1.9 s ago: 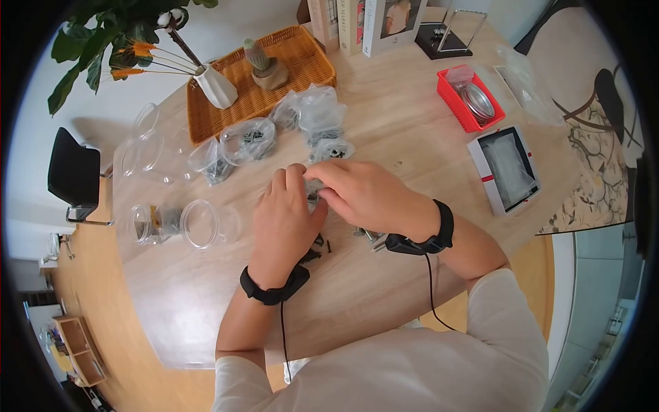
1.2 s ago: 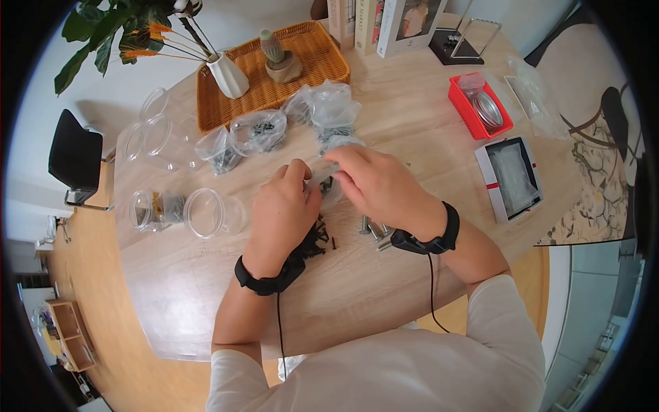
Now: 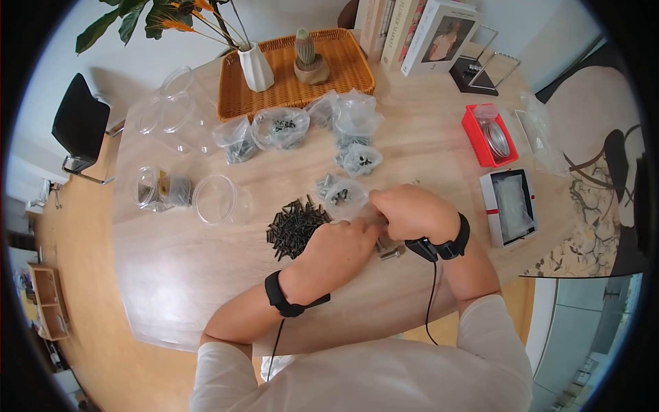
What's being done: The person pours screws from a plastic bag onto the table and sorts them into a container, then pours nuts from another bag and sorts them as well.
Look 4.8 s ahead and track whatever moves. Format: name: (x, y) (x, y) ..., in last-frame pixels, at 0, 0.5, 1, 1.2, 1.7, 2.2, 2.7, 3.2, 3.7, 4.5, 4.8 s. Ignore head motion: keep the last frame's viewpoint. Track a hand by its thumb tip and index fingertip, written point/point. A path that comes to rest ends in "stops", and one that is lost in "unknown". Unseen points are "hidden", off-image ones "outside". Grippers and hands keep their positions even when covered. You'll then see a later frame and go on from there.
silver bolt: hidden hidden (354, 193) (341, 198) (348, 202) hidden hidden hidden hidden hidden hidden
silver bolt: hidden hidden hidden hidden hidden (361, 253) (361, 253) (357, 236) (352, 214) hidden hidden
left hand: (363, 247)/(362, 238) (359, 252)/(358, 237) (353, 252)/(361, 238) (350, 251)/(359, 237) (353, 252)/(356, 242) (331, 202)/(315, 197) (327, 198)/(314, 200) (356, 260)/(354, 249) (338, 223)/(338, 215) (323, 199)/(323, 177) (315, 201)/(311, 190)
right hand: (390, 225)/(385, 210) (394, 225)/(390, 219) (366, 200)/(367, 191) (353, 201)/(352, 193) (365, 196)/(360, 180) (357, 194)/(353, 174) (358, 186)/(354, 160) (389, 247)/(387, 238) (379, 241)/(374, 233) stops

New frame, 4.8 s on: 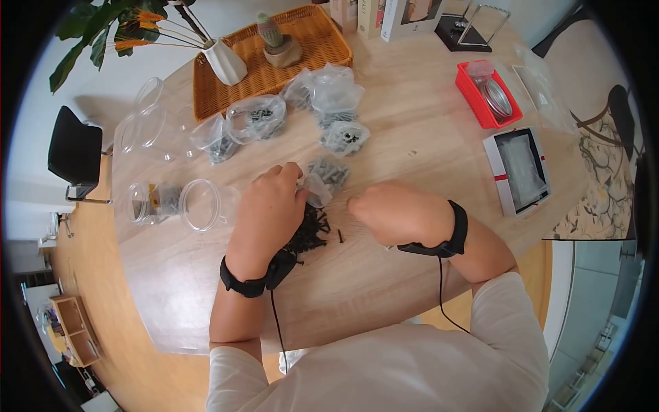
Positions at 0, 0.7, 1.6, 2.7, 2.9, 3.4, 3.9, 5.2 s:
silver bolt: hidden hidden hidden (332, 176) (329, 199) (328, 177) hidden hidden
silver bolt: (391, 241) (391, 241) (391, 241) (391, 241) (391, 241) (391, 241) (391, 241) (322, 180)
left hand: (301, 189)/(295, 179) (303, 167)/(296, 165) (311, 189)/(305, 174) (307, 176)/(298, 177) (306, 176)/(298, 175) (307, 175)/(299, 173) (312, 182)/(302, 176) (304, 179)/(296, 158)
right hand: (379, 221)/(375, 216) (379, 221)/(374, 214) (384, 222)/(380, 218) (343, 182)/(342, 171) (340, 196)/(339, 184) (336, 185)/(332, 174) (345, 160)/(341, 145) (330, 189)/(327, 171)

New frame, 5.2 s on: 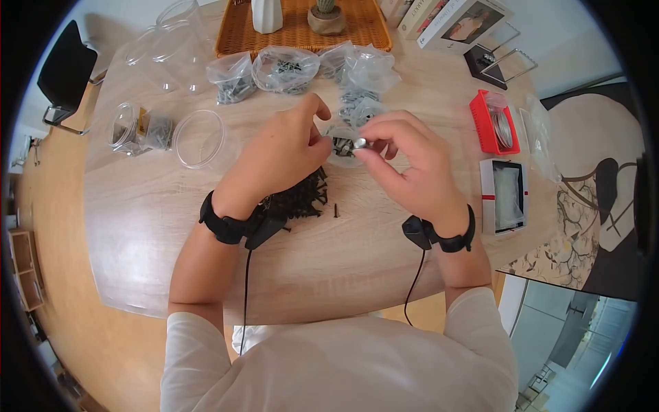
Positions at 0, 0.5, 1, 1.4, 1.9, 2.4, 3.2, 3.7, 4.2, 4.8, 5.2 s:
small plastic bag of silver bolts: (344, 145) (345, 146) (351, 143) (346, 150) (354, 146) (369, 140) (352, 163) (348, 160) (348, 166) (333, 191) (171, 195)
left hand: (325, 141)/(322, 119) (326, 143)/(327, 114) (326, 141)/(334, 102) (332, 151)/(325, 126) (343, 155)/(329, 139) (342, 160)/(342, 139) (314, 148)/(313, 130) (315, 227)/(310, 219) (326, 231)/(322, 221) (329, 234)/(306, 149) (189, 214)/(153, 175)
right hand: (362, 155)/(366, 136) (369, 157)/(376, 139) (376, 141)/(377, 132) (369, 144)/(376, 133) (364, 149)/(365, 140) (362, 143)/(357, 136) (348, 153)/(349, 143) (357, 142)/(356, 141) (352, 150)/(354, 143) (331, 173)/(324, 162) (221, 227)/(216, 202)

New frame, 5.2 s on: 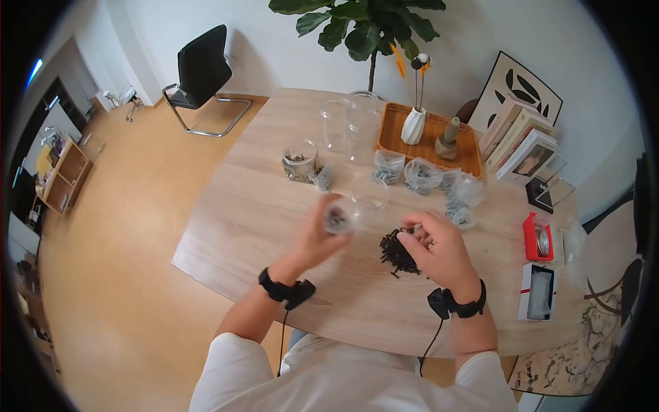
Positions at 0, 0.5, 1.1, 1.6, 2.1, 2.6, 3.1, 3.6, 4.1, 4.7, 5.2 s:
small plastic bag of silver bolts: (339, 217) (282, 197) (286, 198) (292, 200) stops
clear plastic cup: (370, 197) (370, 197) (370, 197) (370, 197) (370, 197) (374, 194) (406, 194) stops
pile of black screws: (398, 251) (398, 251) (398, 251) (398, 251) (413, 248) (406, 249) (399, 249) (391, 252) (386, 255) (393, 259) (395, 266)
left hand: (350, 233)/(338, 197) (293, 210)/(270, 178) (297, 209)/(276, 180) (325, 218)/(321, 212) (406, 258)/(411, 226) (389, 208)/(358, 177) (413, 205)/(408, 169) (412, 200)/(409, 164) (376, 266)/(376, 229) (385, 278)/(384, 227) (388, 295)/(398, 238)
right hand: (403, 236)/(407, 223) (410, 248)/(411, 238) (422, 247)/(424, 237) (449, 234)/(450, 223) (411, 261)/(419, 223) unknown

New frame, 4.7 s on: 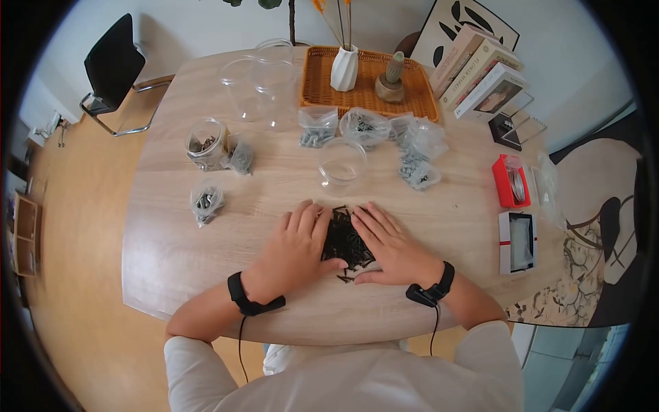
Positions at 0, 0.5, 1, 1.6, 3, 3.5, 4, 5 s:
left hand: (341, 268)/(326, 208) (349, 288)/(346, 218) (339, 274)/(343, 216) (342, 281)/(334, 215) (347, 280)/(337, 212) (347, 284)/(341, 215) (346, 256)/(331, 204) (331, 210)/(329, 201)
right hand: (357, 283)/(356, 217) (351, 278)/(348, 218) (354, 276)/(347, 224) (356, 289)/(349, 233) (355, 275)/(357, 211) (357, 284)/(351, 225) unknown

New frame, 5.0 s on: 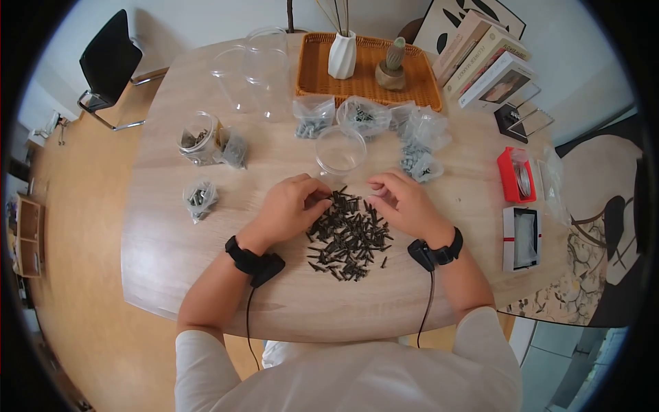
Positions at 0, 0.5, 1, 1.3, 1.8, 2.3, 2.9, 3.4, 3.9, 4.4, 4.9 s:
black screw: hidden hidden (379, 199) (384, 187) (373, 193) (369, 187) (372, 185) stops
black screw: hidden hidden hidden hidden hidden hidden (312, 162) (344, 158) stops
left hand: (327, 204)/(325, 195) (342, 268)/(345, 252) (333, 249)/(331, 236) (319, 208)/(314, 203) (315, 212)/(315, 203) (317, 210)/(316, 202) (303, 152)/(300, 158) (326, 141)/(325, 134) (308, 176)/(309, 166) (319, 193)/(317, 186) (321, 192)/(319, 188)
right hand: (372, 198)/(371, 185) (389, 259)/(385, 256) (377, 213)/(382, 210) (382, 193)/(385, 191) (371, 199)/(376, 197) (368, 193)/(371, 191) (372, 189)/(373, 189) (369, 192)/(370, 191) (373, 190)/(374, 189) stops

